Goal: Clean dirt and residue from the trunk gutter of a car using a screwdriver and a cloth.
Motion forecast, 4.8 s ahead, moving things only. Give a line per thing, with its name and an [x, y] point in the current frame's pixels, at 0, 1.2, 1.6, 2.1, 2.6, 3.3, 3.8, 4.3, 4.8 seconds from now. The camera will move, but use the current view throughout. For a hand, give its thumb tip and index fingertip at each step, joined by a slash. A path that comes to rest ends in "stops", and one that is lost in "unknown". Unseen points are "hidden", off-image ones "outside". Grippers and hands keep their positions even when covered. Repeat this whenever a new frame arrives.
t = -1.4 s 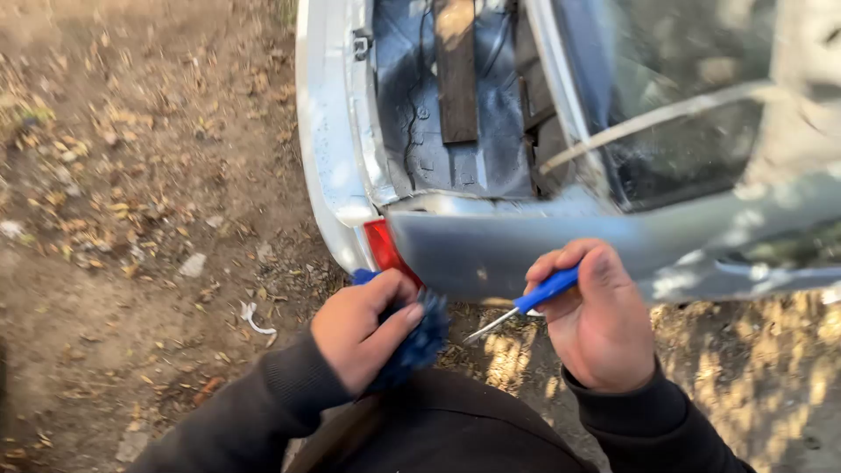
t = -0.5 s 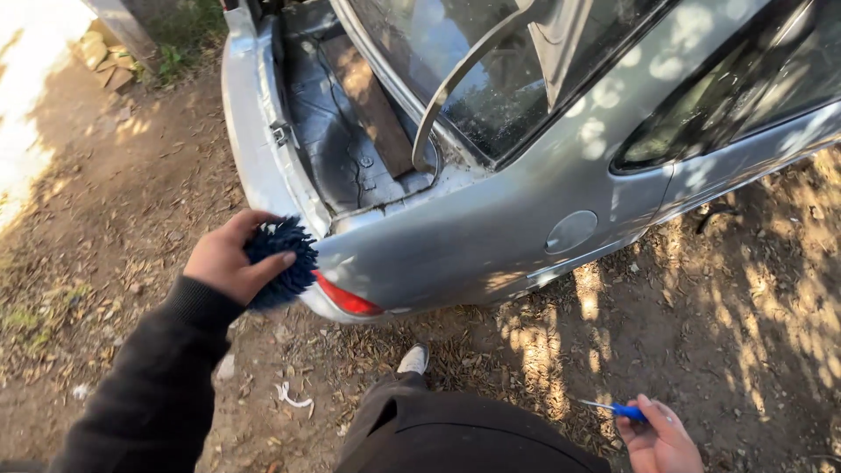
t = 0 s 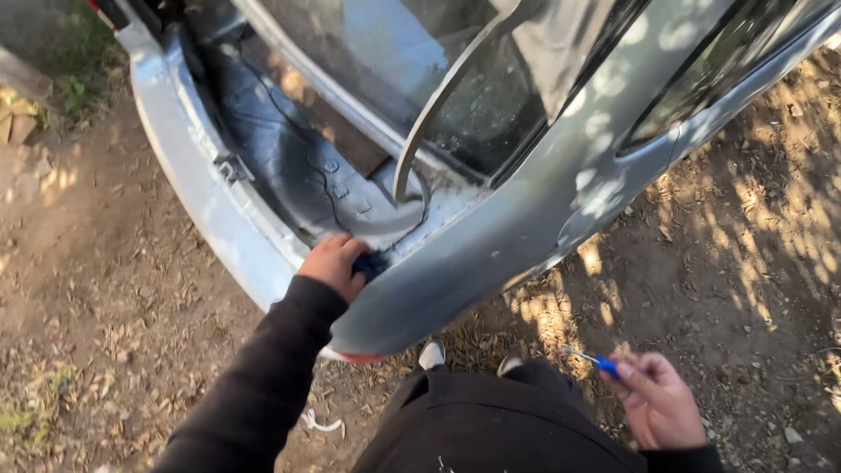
blue microfiber cloth: [369, 264] [335, 191] [405, 171] [413, 160] [389, 159] [401, 135] [391, 131] [373, 128] [362, 109]
blue-handled screwdriver: [601, 363] [624, 312] [576, 344] [481, 206] [434, 154] [441, 169] [433, 156] [490, 182] [517, 372]
left hand: [360, 274]/[365, 253] [338, 170]/[332, 145] [384, 180]/[414, 162] [405, 170]/[425, 142] [365, 187]/[354, 136] [366, 118]/[383, 112] [352, 108]/[369, 99] [344, 107]/[358, 98] [348, 85]/[353, 75]
right hand: [634, 367]/[640, 366] [645, 308]/[651, 310] [600, 349]/[604, 352] [480, 215]/[484, 210] [434, 175]/[433, 166] [443, 189]/[443, 178] [437, 183]/[435, 174] [487, 211]/[488, 202] [507, 386]/[517, 371]

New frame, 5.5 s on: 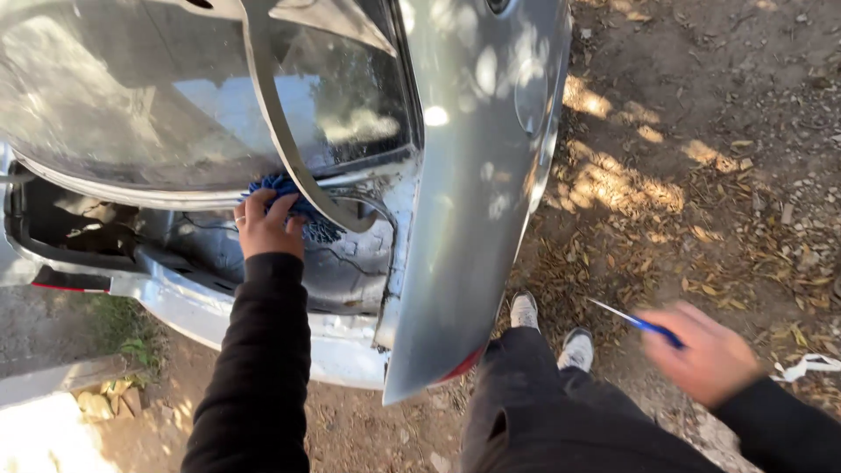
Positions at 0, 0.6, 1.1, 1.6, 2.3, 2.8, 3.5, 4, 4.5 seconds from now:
blue microfiber cloth: [292, 206] [280, 192] stops
blue-handled screwdriver: [637, 322] [403, 187] [369, 184] [375, 188] [368, 182] [375, 185] [385, 189] [378, 193] [367, 197]
right hand: [648, 339]/[645, 319] [419, 202]/[407, 192] [393, 213]/[393, 210] [405, 214]/[405, 207] [388, 192]/[391, 186] [379, 189]/[378, 187] [391, 200]/[401, 200] [387, 204]/[390, 201] [390, 226]/[391, 222]

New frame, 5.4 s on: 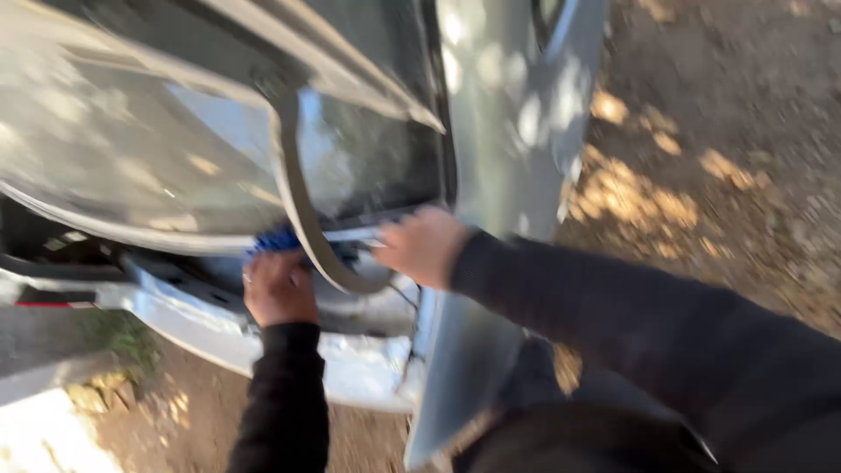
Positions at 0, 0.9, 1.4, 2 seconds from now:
blue-handled screwdriver: [376, 244] [397, 240] [419, 276] hidden
right hand: [415, 263]/[406, 263] [430, 259]/[432, 260] [444, 282]/[437, 280] [443, 306]/[438, 298]

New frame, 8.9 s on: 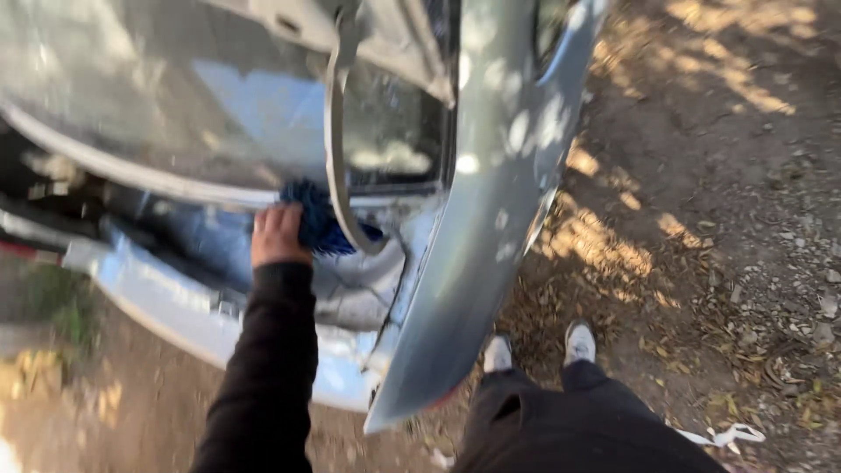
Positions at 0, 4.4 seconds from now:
blue microfiber cloth: [319, 218] [432, 185]
left hand: [298, 234]/[301, 209] [408, 174]/[427, 164]

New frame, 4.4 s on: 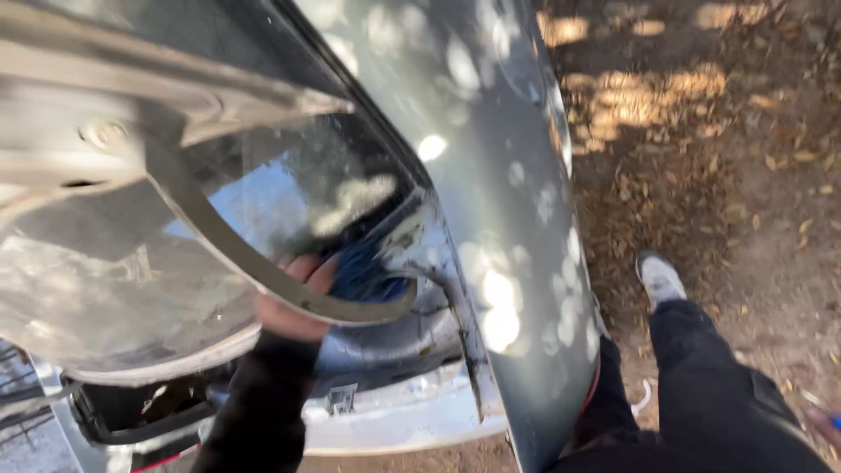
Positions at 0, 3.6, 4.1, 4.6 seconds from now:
blue microfiber cloth: [357, 272] [396, 253] [403, 263] [407, 261]
left hand: [331, 279]/[335, 261] [409, 242]/[393, 228] [412, 249]/[399, 224] [414, 259]/[417, 219]

